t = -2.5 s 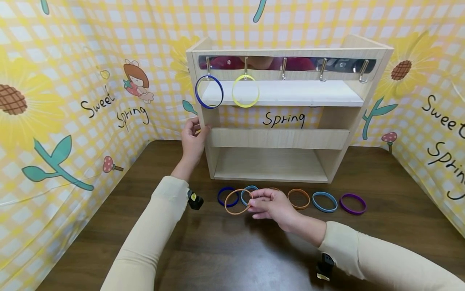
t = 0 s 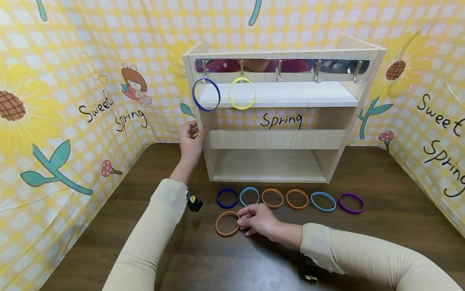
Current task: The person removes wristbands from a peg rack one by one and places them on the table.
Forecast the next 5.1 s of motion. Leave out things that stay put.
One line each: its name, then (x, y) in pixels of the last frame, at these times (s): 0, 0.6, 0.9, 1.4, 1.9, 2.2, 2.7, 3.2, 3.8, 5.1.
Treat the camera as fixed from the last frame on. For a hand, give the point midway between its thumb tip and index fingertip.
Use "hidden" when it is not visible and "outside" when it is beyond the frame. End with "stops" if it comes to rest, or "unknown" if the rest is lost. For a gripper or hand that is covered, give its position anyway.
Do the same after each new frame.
yellow wristband: (242, 93) (242, 93) (242, 93) (242, 93) (242, 93) (242, 93) (242, 93) (241, 93) (243, 92) (248, 121)
right hand: (229, 218) (231, 209) (232, 197) (237, 166) (245, 129) (244, 115) (242, 106) (241, 104) (244, 101) (252, 126)

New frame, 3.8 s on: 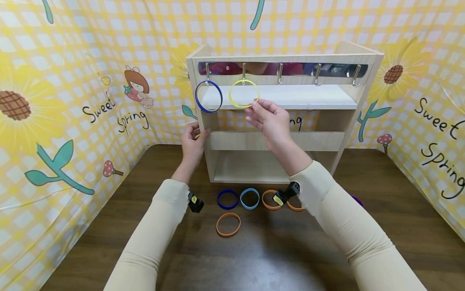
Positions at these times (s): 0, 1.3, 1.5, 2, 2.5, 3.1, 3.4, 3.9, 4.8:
yellow wristband: (244, 94) (250, 123) (250, 138) (251, 164) (253, 189) (253, 209) (255, 215) (255, 221) (254, 222)
right hand: (245, 103) (254, 128) (254, 140) (254, 164) (256, 186) (256, 204) (257, 209) (257, 214) (255, 217)

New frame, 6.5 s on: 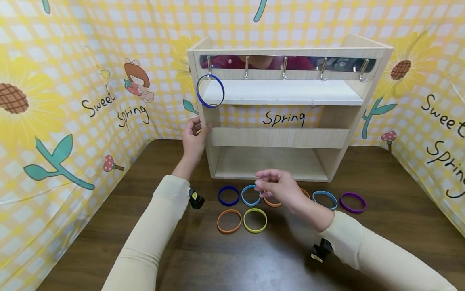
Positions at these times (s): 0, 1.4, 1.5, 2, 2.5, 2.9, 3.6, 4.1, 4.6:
dark blue wristband: (210, 91) (210, 91) (210, 91) (210, 92) (210, 92) (209, 92) (208, 91) (218, 111) (233, 130)
right hand: (248, 180) (217, 106) (216, 105) (214, 102) (213, 101) (214, 97) (216, 96) (226, 111) (241, 126)

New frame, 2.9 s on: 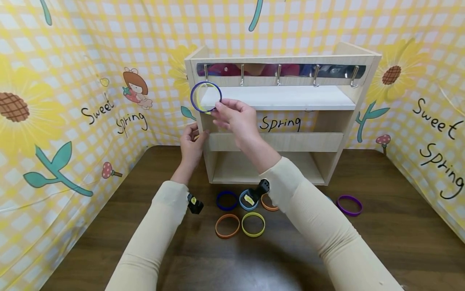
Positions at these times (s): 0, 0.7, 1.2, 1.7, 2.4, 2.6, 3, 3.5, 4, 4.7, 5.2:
dark blue wristband: (206, 98) (205, 98) (215, 117) (231, 135) (253, 160) (259, 165) (269, 177) (275, 193) (277, 208) (279, 217) (279, 223)
right hand: (211, 103) (213, 102) (222, 116) (237, 131) (257, 155) (262, 161) (271, 171) (276, 188) (279, 201) (280, 211) (281, 215)

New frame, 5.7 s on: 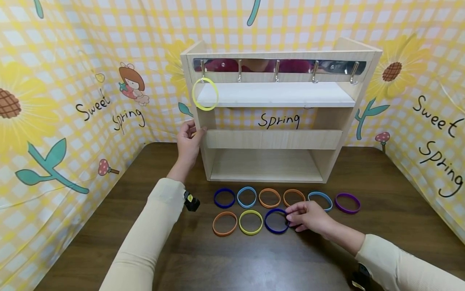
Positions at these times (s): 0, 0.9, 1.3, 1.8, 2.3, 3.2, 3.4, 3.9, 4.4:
right hand: (277, 214) (278, 214) (277, 206) (260, 187) (243, 163) (214, 115) (211, 111) (204, 107) (204, 104)

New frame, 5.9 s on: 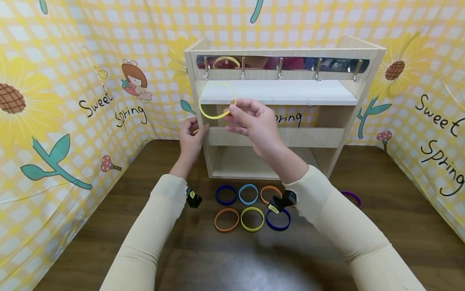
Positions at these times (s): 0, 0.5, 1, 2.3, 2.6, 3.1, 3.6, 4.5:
yellow wristband: (218, 100) (241, 123) (258, 140) (293, 185) (299, 194) (305, 208) (306, 215) (306, 218)
right hand: (223, 106) (245, 124) (262, 139) (295, 181) (300, 190) (306, 203) (307, 211) (307, 214)

